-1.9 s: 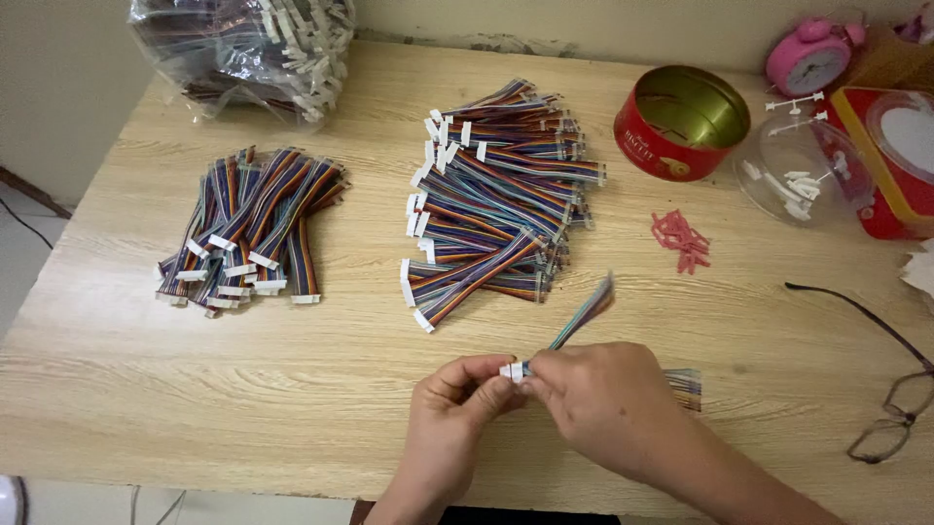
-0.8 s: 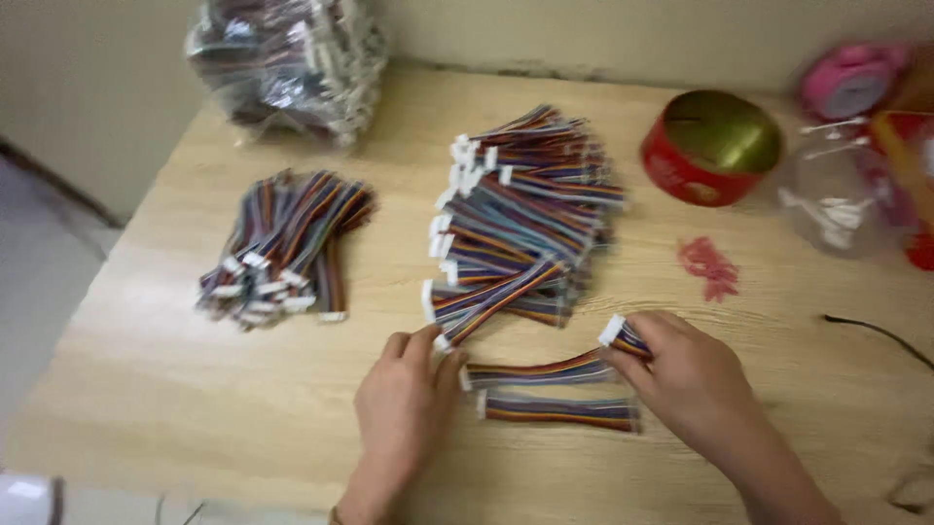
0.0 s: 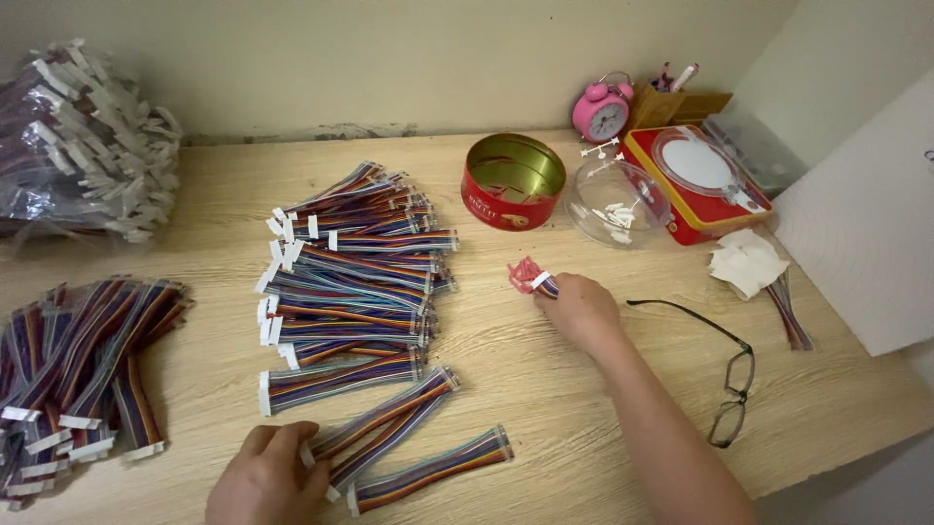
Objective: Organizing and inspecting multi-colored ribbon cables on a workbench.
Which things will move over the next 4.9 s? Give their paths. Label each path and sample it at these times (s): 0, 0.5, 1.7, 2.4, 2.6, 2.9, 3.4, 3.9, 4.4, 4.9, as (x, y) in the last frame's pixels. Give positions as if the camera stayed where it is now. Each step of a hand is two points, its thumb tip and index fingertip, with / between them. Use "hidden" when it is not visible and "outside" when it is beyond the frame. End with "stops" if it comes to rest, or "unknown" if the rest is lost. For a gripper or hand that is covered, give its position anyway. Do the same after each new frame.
rainbow ribbon cable with thick white connector: (549, 287) (558, 295) (396, 499) (553, 418) (486, 517) (405, 492) (419, 506) (422, 511) (426, 506) (420, 501)
rainbow ribbon cable: (382, 414) (388, 387) (435, 422) (446, 416) (451, 388) (466, 409) (478, 422) stops
left hand: (321, 463)/(310, 431) (330, 449)/(317, 426) (357, 463)/(348, 428) (337, 442)/(343, 419) (346, 444)/(343, 418) (361, 468)/(343, 431) (360, 489)/(351, 436) (363, 490)/(361, 438) (365, 485)/(365, 438) (357, 476)/(365, 438)
right hand: (533, 300)/(554, 301) (533, 308)/(538, 307) (401, 499)/(361, 436) (515, 428)/(510, 412) (464, 491)/(455, 406) (430, 503)/(359, 442) (417, 524)/(373, 470) outside/(372, 472) (424, 522)/(371, 465) (413, 523)/(371, 458)

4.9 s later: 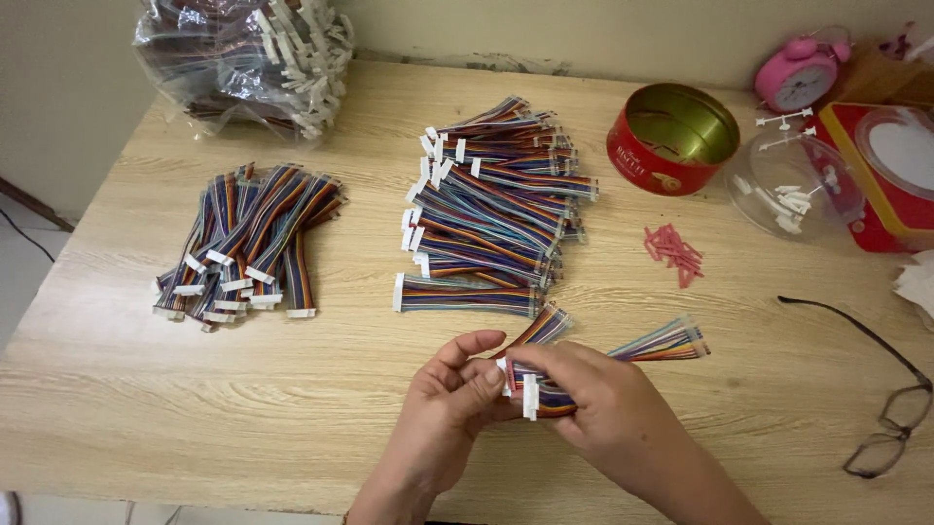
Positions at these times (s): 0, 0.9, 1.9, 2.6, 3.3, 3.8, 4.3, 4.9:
rainbow ribbon cable with thick white connector: (553, 400) (542, 395) (553, 384) (540, 378) (526, 362) (505, 372) (515, 374) (523, 374)
rainbow ribbon cable: (613, 357) (606, 356) (599, 345) (588, 346) (577, 338) (484, 370) (487, 368) (477, 366)
small pink plastic strip: (511, 376) hidden (507, 373) (497, 365) (489, 365) (489, 371) hidden hidden
left hand: (495, 366)/(500, 340) (503, 369)/(500, 336) (494, 370)/(501, 351) (486, 365)/(503, 365) (478, 364)/(491, 359) (483, 377)/(499, 368) (482, 374)/(497, 371) (476, 367)/(486, 372)
right hand: (541, 417)/(516, 351) (545, 412)/(512, 350) (532, 404)/(503, 349) (513, 395)/(497, 347) (514, 367)/(545, 368) (499, 388)/(514, 381) (506, 380)/(529, 377) (505, 385)/(512, 369)

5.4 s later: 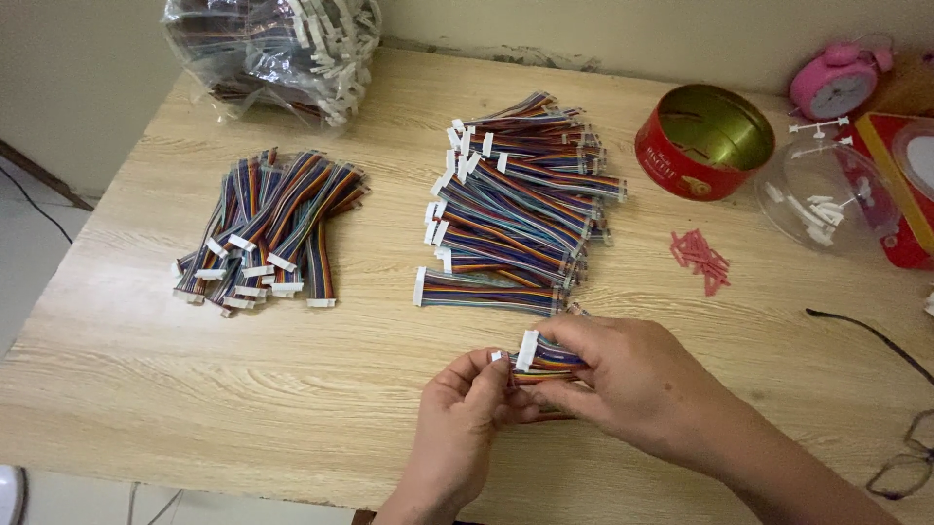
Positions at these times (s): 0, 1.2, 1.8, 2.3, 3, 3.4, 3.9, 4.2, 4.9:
rainbow ribbon cable with thick white connector: (555, 356) (554, 368) (564, 372) (570, 393) (577, 389) (574, 393) stops
rainbow ribbon cable: (543, 376) (509, 362) (509, 363) (521, 386) stops
left hand: (499, 360)/(515, 365) (503, 366)/(522, 366) (509, 366)/(522, 366) (522, 396)/(536, 392) (521, 385)/(530, 386) (528, 392)/(541, 393) (530, 394)/(543, 395) (530, 395)/(543, 391) (529, 387)/(540, 396)
right hand: (529, 395)/(532, 343) (529, 396)/(513, 350) (545, 379)/(548, 360) (543, 400)/(555, 391) (547, 397)/(561, 390) (543, 400)/(560, 391) (564, 405)/(562, 396) (550, 401)/(566, 397) (549, 402)/(567, 395)

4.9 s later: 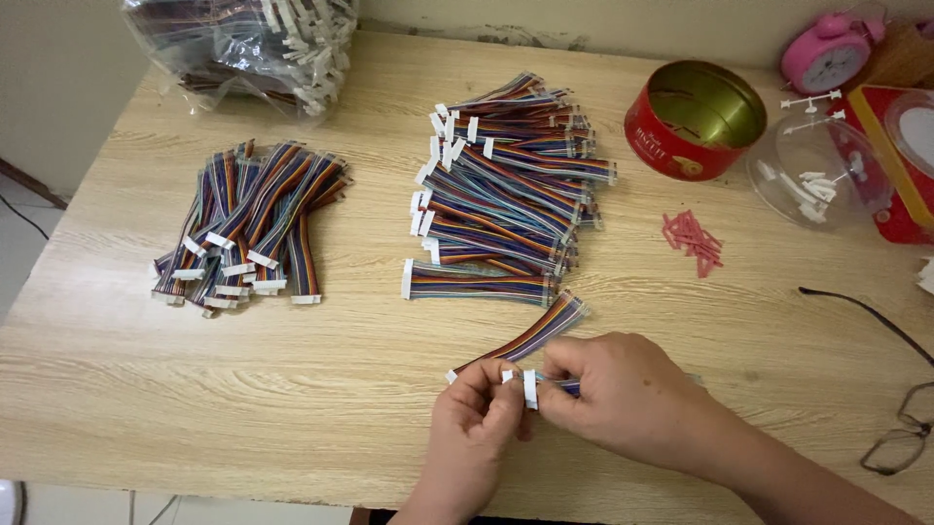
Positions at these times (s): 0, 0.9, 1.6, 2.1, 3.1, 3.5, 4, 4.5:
rainbow ribbon cable with thick white connector: (559, 386) (560, 385) (564, 389) (568, 382) (562, 366) (558, 369) (552, 376) (559, 380)
left hand: (517, 379)/(528, 387) (520, 393)/(530, 387) (525, 396)/(535, 395) (522, 383)/(539, 381) (511, 365)/(527, 363) (504, 364)/(519, 362) (511, 368)/(524, 375) (505, 364)/(520, 367)
right hand: (536, 396)/(555, 387) (534, 397)/(562, 387) (541, 401)/(558, 394) (532, 394)/(554, 392) (533, 377)/(554, 371) (536, 378)/(546, 370) (527, 382)/(542, 374) (535, 391)/(538, 391)

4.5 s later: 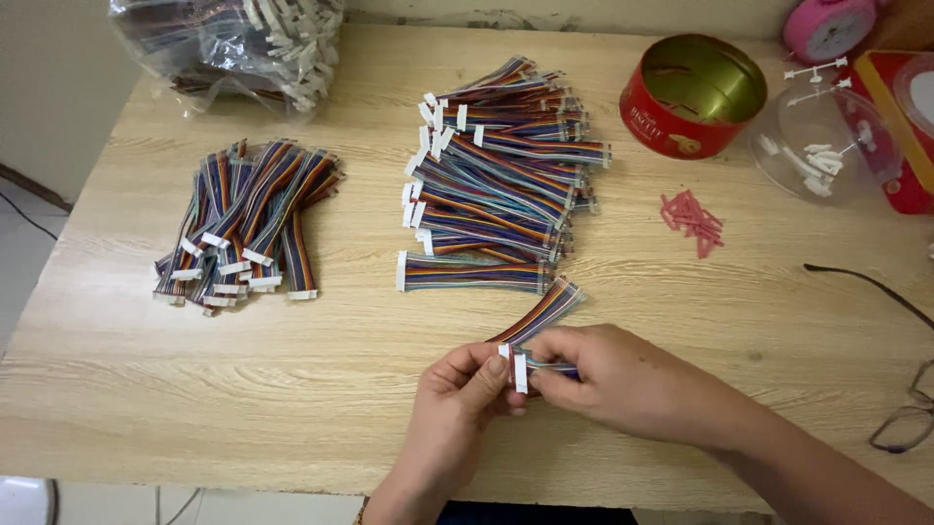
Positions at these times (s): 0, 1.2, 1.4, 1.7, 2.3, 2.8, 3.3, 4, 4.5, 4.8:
rainbow ribbon cable with thick white connector: (552, 372) (563, 372) (614, 331) (626, 293) (727, 232) (719, 229) (697, 338) (546, 355) (546, 361) (559, 356)
rainbow ribbon cable: (508, 353) (529, 351) (551, 359) (551, 350) stops
rainbow ribbon cable: (470, 273) (470, 273) (470, 273) (470, 273) (484, 275) (497, 308) (561, 304) (582, 322) (603, 337) (606, 321)
left hand: (499, 357)/(514, 359) (499, 359)/(512, 360) (485, 373)/(484, 358) (411, 294)/(386, 268) (412, 289)/(403, 277) (433, 332)/(430, 319) (471, 321)/(475, 305) (507, 340)/(506, 324) stops
right hand: (527, 384)/(532, 383) (541, 382)/(555, 384) (587, 342)/(595, 344) (604, 308)/(616, 307) (696, 240)/(717, 242) (702, 235)/(716, 240) (646, 273)/(637, 260) (541, 362)/(526, 299) (533, 380)/(514, 315) (537, 376)/(518, 325)

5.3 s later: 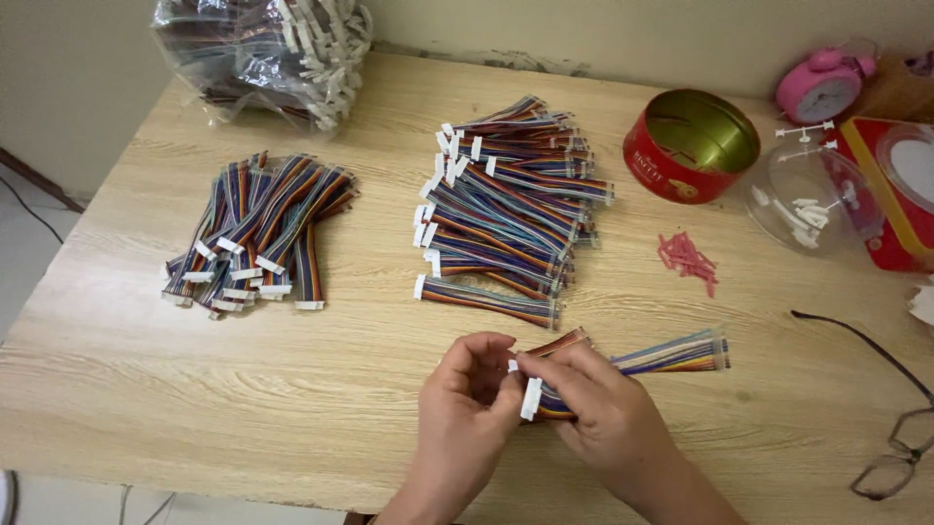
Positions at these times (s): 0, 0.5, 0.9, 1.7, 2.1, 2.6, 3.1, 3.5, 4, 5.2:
rainbow ribbon cable with thick white connector: (553, 403) (556, 406) (565, 401) (551, 416) (559, 406) (577, 397) (584, 386) (566, 387) (570, 385) (556, 397)
left hand: (519, 375)/(516, 346) (516, 369)/(500, 353) (520, 374)/(499, 351) (517, 374)/(498, 361) (520, 372)/(494, 349) (519, 368)/(495, 343) (519, 366)/(508, 333) (518, 365)/(503, 335) stops
right hand: (556, 418)/(527, 358) (535, 409)/(528, 361) (544, 410)/(528, 360) (545, 412)/(526, 365) (539, 410)/(524, 358) (553, 411)/(531, 357) (545, 399)/(534, 358) (545, 407)/(525, 355) (553, 410)/(524, 353) (543, 418)/(512, 357)

